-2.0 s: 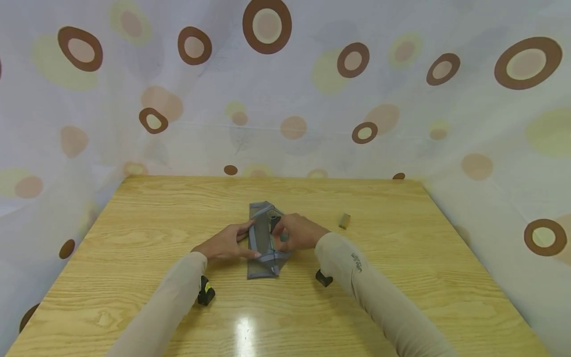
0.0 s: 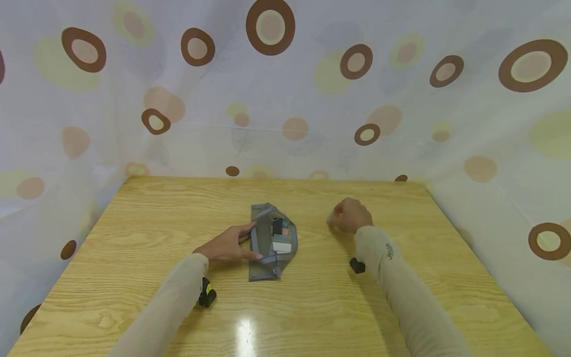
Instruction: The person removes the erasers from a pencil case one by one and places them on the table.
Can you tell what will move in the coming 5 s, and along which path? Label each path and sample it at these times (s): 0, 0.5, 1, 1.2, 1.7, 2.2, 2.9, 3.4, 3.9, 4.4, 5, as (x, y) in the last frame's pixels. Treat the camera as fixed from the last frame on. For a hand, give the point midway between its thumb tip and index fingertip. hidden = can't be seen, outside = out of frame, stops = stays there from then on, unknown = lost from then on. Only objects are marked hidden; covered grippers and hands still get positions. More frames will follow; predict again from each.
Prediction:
right hand: (336, 217) (336, 220) (338, 218) (338, 218) (335, 214) (303, 214) (284, 229) stops

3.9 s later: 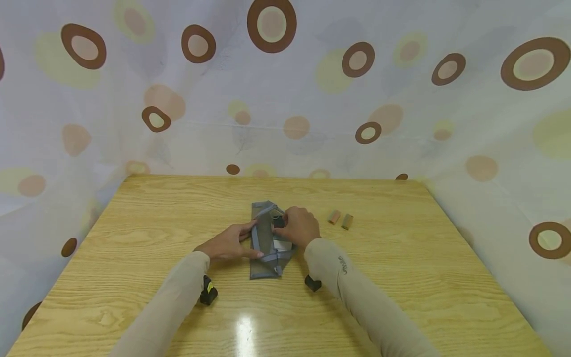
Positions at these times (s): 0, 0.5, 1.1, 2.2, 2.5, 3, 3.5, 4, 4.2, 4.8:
black eraser: (278, 222) (279, 221) (280, 222) (313, 214) (323, 219) (328, 227) (328, 229) (328, 229) (328, 229) (333, 230)
right hand: (285, 227) (286, 226) (287, 228) (322, 217) (331, 222) (336, 230) (336, 232) (336, 232) (337, 233) (324, 223)

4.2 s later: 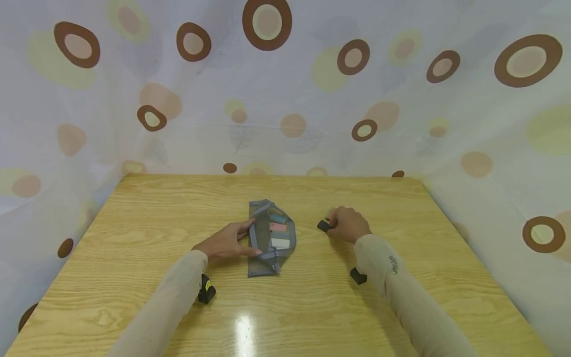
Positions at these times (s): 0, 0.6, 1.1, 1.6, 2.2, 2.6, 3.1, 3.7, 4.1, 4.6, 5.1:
white eraser: (280, 242) (280, 242) (280, 242) (280, 242) (280, 243) (280, 243) (280, 242) (281, 242) (281, 242) (283, 242) (292, 229)
right hand: (334, 230) (321, 221) (299, 236) (295, 243) (295, 244) (295, 242) (295, 243) (295, 244) (295, 243) (297, 241) (307, 229)

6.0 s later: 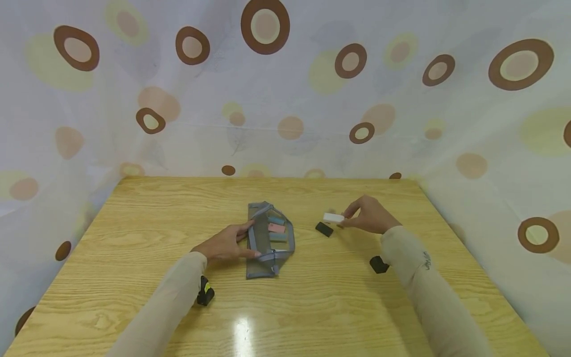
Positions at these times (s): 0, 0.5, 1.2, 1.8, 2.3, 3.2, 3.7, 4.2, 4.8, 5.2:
white eraser: (334, 217) (346, 231) stops
right hand: (346, 220) (358, 231) (358, 238) (356, 237) (355, 232) (305, 224) (292, 240) stops

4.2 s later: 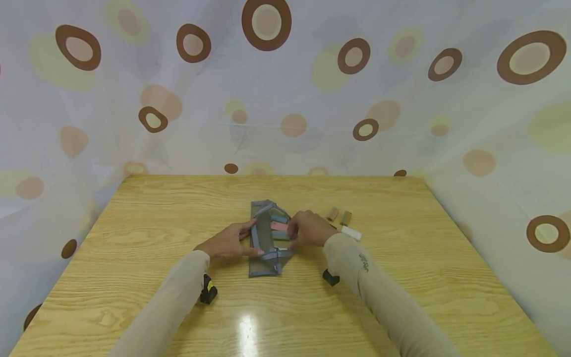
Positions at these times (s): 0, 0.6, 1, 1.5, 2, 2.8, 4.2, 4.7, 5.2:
white eraser: (283, 249) (282, 248) (282, 247) (282, 246) (282, 246) (282, 246) (315, 214) (349, 207) (363, 216)
right hand: (295, 240) (296, 241) (295, 239) (294, 243) (294, 243) (294, 242) (326, 214) (360, 209) (372, 219)

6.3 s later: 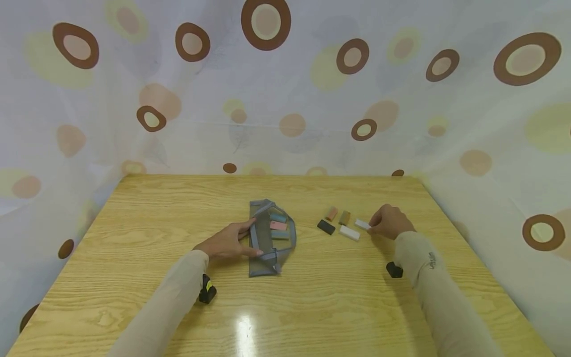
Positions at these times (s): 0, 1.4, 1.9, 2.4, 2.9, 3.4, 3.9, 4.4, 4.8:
right hand: (372, 228) (340, 206) (316, 211) (303, 220) (293, 231) (292, 236) (292, 237) (292, 237) (294, 232)

